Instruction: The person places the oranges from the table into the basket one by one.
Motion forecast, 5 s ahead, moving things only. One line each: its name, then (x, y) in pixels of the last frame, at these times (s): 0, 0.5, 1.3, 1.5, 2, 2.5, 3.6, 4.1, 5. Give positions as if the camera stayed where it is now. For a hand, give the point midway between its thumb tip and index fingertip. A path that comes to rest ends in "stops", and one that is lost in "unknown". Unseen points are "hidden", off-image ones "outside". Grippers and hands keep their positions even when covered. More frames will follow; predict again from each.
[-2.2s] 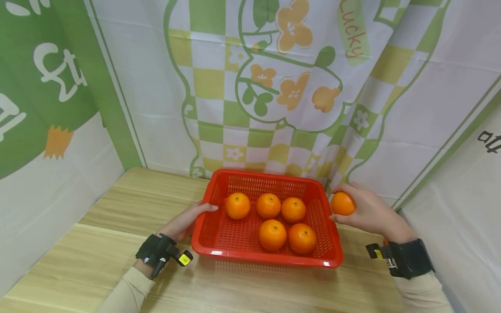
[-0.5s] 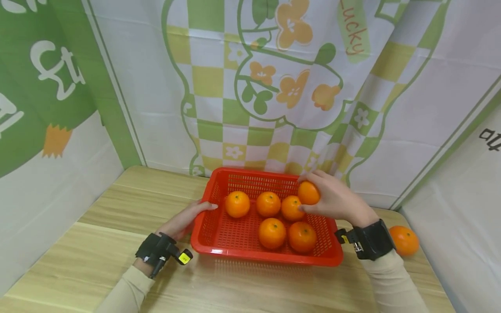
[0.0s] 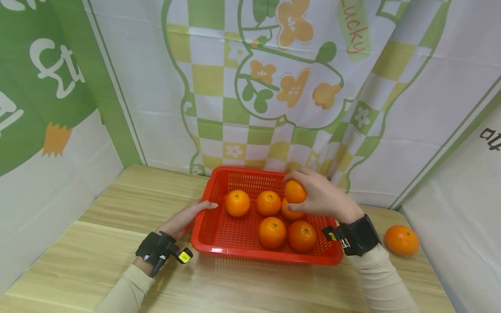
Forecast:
orange: (296, 191) (281, 198) (260, 213) (256, 215) (247, 221) (241, 228) (235, 233) stops
right hand: (277, 195) (264, 202) (245, 217) (240, 220) (232, 225) (226, 232) (222, 236) stops

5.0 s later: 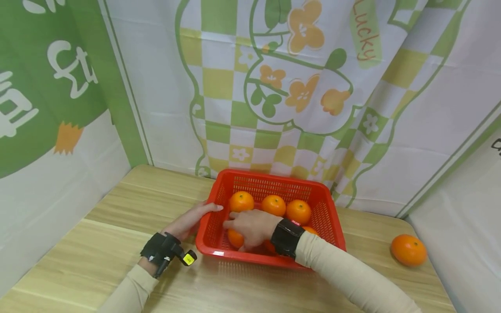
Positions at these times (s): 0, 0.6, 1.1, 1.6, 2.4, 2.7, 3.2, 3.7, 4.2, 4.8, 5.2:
right hand: (224, 239) (222, 238) (223, 239) (223, 235) (237, 223) (243, 219) (258, 214) (275, 210) (294, 205) (316, 207) (332, 208)

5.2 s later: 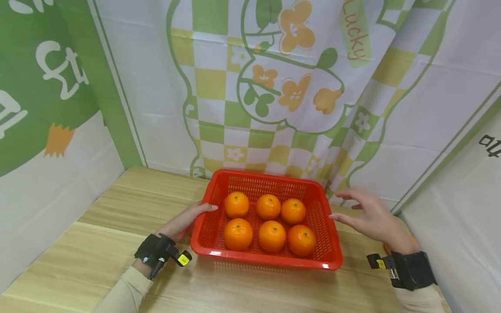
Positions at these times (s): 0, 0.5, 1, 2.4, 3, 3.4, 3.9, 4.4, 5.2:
orange: (401, 246) (401, 246) (401, 246) (401, 243) (397, 245) (396, 245) (396, 245) (396, 244) (386, 228)
right hand: (325, 206) (341, 211) (361, 214) (384, 233) (375, 236) (373, 237) (373, 237) (374, 238) (363, 222)

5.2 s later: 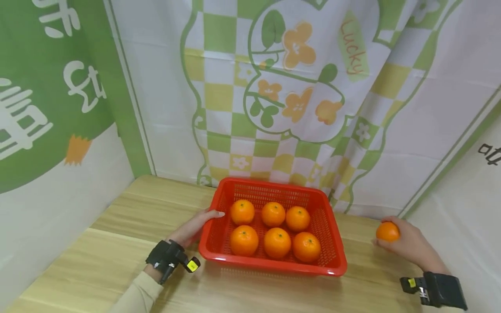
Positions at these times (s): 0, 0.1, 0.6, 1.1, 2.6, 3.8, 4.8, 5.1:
orange: (388, 233) (383, 227) (360, 210) (337, 199) (310, 197) (289, 200) (272, 210) (269, 212)
right hand: (366, 229) (361, 223) (339, 209) (317, 200) (292, 200) (272, 203) (256, 212) (253, 216)

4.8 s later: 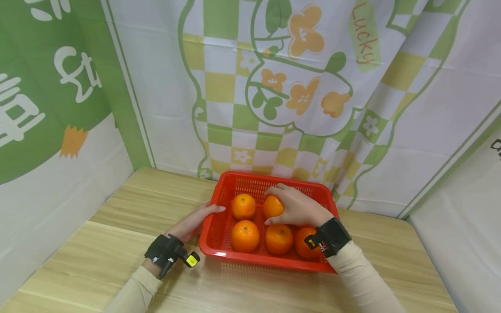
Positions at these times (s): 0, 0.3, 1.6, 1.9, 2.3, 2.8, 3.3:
orange: (274, 206) (271, 208) (260, 216) (261, 217) (260, 218) stops
right hand: (258, 209) (254, 212) (245, 221) stops

